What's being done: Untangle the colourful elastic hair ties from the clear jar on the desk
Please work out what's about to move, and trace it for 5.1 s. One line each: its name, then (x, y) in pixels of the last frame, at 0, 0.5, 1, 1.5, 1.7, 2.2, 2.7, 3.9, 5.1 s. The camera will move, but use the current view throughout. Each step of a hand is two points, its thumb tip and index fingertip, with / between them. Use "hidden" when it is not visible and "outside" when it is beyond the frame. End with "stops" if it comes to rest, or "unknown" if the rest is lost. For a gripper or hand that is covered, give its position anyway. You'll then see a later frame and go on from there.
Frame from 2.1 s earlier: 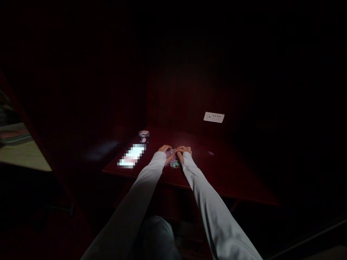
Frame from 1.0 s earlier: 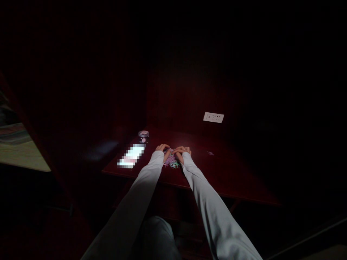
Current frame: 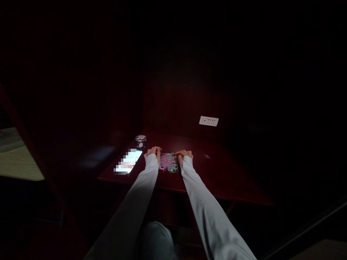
left hand: (158, 150)/(162, 151) (160, 150)/(163, 152) (161, 151)/(164, 152) (162, 152)/(165, 154) (162, 152)/(165, 153) (162, 152)/(165, 154) (161, 154)/(164, 154) (159, 154)/(164, 154) (166, 156)/(168, 157)
right hand: (179, 156)/(174, 155) (178, 158)/(174, 156) (183, 157)/(178, 153) (186, 156)/(181, 154) (190, 156)/(184, 154) (188, 160)/(181, 158) (176, 154)/(172, 151) (169, 161)/(166, 157) (171, 161)/(170, 160)

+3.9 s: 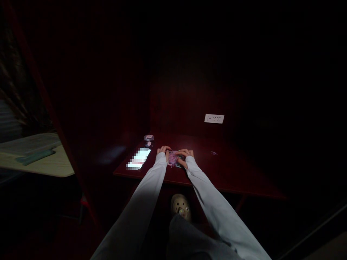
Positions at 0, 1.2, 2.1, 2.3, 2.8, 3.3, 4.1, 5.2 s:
left hand: (167, 151)/(171, 151) (173, 153)/(175, 154) (177, 156)/(177, 156) stops

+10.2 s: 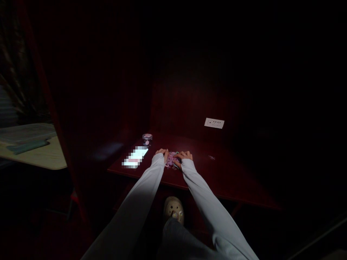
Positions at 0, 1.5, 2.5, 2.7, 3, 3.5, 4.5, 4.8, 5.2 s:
left hand: (166, 150)/(169, 156) (169, 155)/(171, 157) (168, 156)/(171, 157) (169, 155)/(170, 157) (168, 156)/(170, 157) (166, 155)/(169, 155) (166, 156)/(169, 155) (168, 157)/(170, 156) (170, 152)/(172, 155)
right hand: (173, 159)/(172, 158) (182, 152)/(179, 162) (175, 161)/(172, 158) (177, 159)/(174, 157) (181, 155)/(179, 153) (181, 155)/(181, 153) (187, 155)/(184, 153) (195, 157)/(192, 158) (190, 158)/(186, 157)

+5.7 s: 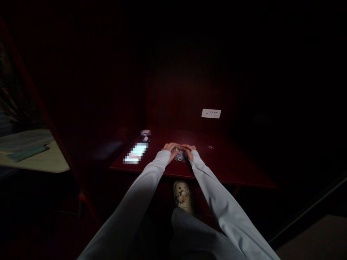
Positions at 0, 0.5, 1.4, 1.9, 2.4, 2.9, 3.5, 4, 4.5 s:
left hand: (175, 151)/(179, 146) (175, 154)/(176, 152) (169, 149)/(170, 146) (176, 153)/(178, 149) (179, 159)/(177, 149) (176, 155)/(176, 150) (172, 150)/(174, 147) (171, 149)/(173, 147) (166, 147)/(167, 149)
right hand: (185, 149)/(180, 147) (185, 149)/(182, 151) (184, 152)/(183, 151) (184, 152)/(183, 152) (184, 151)/(183, 151) (184, 149)/(183, 150) (181, 155)/(180, 150) (184, 153)/(183, 152) (184, 151)/(183, 150)

